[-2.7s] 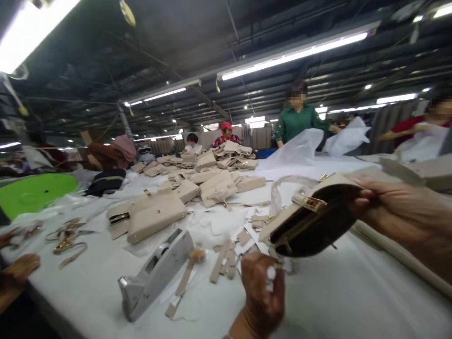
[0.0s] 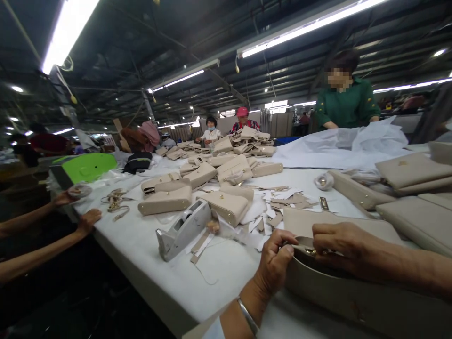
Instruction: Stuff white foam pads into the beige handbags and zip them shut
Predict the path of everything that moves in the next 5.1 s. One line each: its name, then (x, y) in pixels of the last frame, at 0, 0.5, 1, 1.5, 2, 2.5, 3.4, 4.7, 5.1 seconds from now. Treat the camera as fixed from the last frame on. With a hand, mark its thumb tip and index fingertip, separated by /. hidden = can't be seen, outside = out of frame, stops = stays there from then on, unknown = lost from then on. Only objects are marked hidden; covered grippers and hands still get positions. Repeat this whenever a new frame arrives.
beige handbag with open flap and gold zipper: (346, 273) (361, 282) (346, 272) (333, 264) (322, 258) (301, 247) (303, 233) (369, 268) (346, 252)
long beige strip: (203, 327) (203, 327) (203, 327) (220, 280) hidden hidden hidden hidden hidden
beige handbag with gold studs: (227, 204) (227, 204) (227, 204) (227, 204) (227, 204) (226, 206) (237, 196) stops

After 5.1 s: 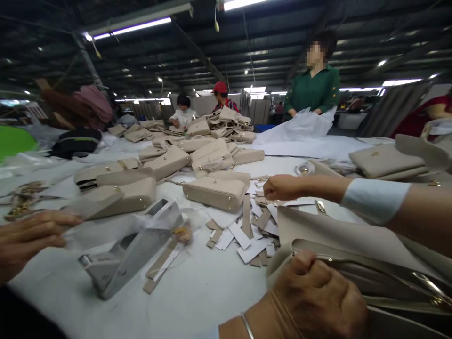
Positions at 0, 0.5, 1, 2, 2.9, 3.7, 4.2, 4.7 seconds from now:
beige handbag with open flap and gold zipper: (367, 273) (323, 261) (291, 253) outside outside outside outside (394, 329)
left hand: (351, 298)/(348, 299) (347, 302)/(344, 303) (352, 301)/(355, 285) unknown
right hand: (269, 199)/(269, 203) (226, 230)/(225, 216) (222, 204)/(223, 202) unknown

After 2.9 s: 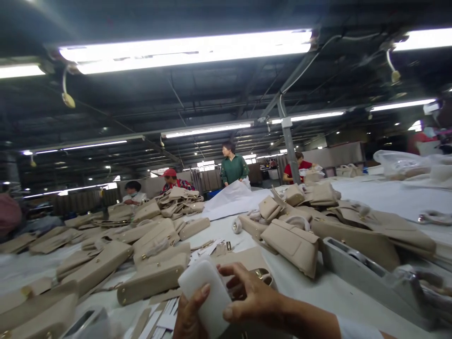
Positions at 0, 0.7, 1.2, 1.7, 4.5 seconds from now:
beige handbag with open flap and gold zipper: (249, 278) (244, 324) (249, 321) (254, 319) (238, 316)
white foam pad: (206, 294) (245, 262) (242, 248) (237, 231) (228, 303)
left hand: (207, 283)/(211, 268) (222, 292)/(228, 278) unknown
right hand: (226, 326)/(218, 274) (246, 279)/(237, 267) unknown

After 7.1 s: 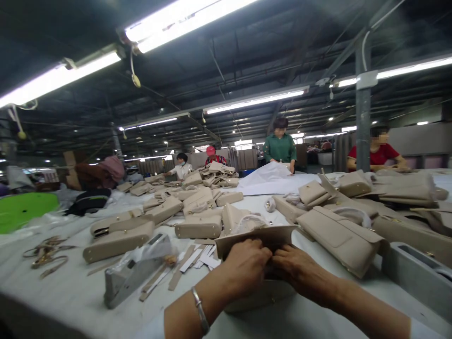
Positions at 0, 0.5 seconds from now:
beige handbag with open flap and gold zipper: (258, 273) (268, 269)
left hand: (256, 266)/(258, 265) (288, 256)/(289, 248)
right hand: (274, 267)/(275, 273) (297, 260)/(284, 250)

